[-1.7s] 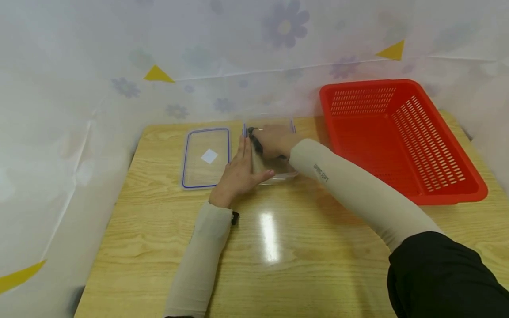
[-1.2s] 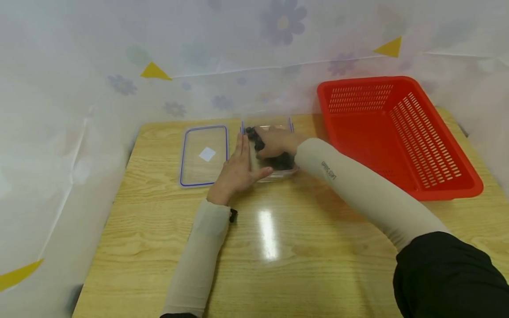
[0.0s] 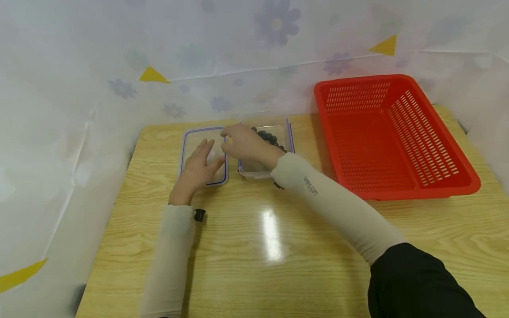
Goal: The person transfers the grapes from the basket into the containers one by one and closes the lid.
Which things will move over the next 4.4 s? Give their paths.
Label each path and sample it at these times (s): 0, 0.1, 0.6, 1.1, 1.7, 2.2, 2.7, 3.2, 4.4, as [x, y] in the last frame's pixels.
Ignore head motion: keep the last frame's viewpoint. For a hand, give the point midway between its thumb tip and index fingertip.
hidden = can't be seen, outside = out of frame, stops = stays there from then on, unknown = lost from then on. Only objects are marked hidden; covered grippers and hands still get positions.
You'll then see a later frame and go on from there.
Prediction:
clear lid with blue rim: [205, 155] [205, 155] [205, 156] [198, 158] [193, 144] [189, 129] [189, 117] [198, 111] [246, 123]
left hand: [221, 147] [213, 147] [191, 151] [184, 148] [171, 136] [165, 128] [159, 120] [151, 127] [216, 132]
right hand: [224, 139] [216, 142] [209, 144] [213, 138] [217, 126] [217, 115] [225, 110] [237, 100] [270, 111]

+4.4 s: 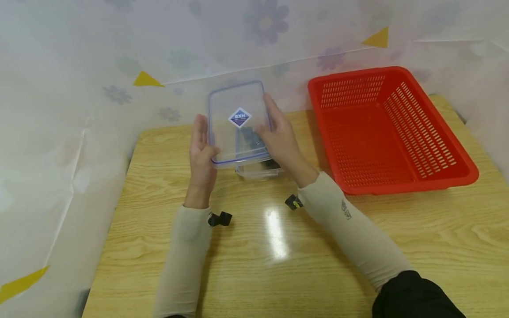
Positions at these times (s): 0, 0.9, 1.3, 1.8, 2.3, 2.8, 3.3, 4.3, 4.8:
clear lid with blue rim: [239, 122] [261, 133] [261, 137] stops
left hand: [210, 133] [237, 133] [240, 136] [239, 136] [242, 136] [249, 136] stops
right hand: [263, 109] [279, 124] [280, 129] [279, 129] [280, 132] [281, 131] [288, 133] [287, 128] [287, 129]

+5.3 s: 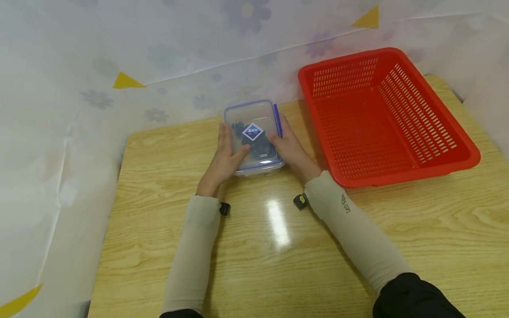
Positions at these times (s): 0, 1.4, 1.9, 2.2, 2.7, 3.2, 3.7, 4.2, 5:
right hand: [277, 122] [272, 119] [266, 122] stops

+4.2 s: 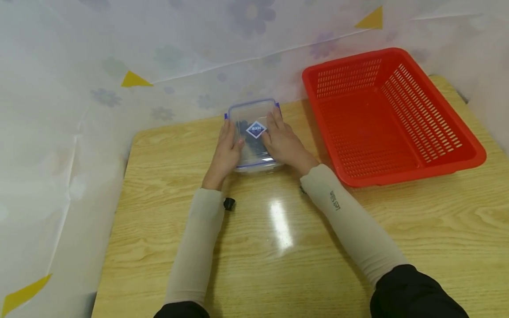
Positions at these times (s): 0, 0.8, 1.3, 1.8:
left hand: [239, 129] [239, 130] [241, 129] [250, 129]

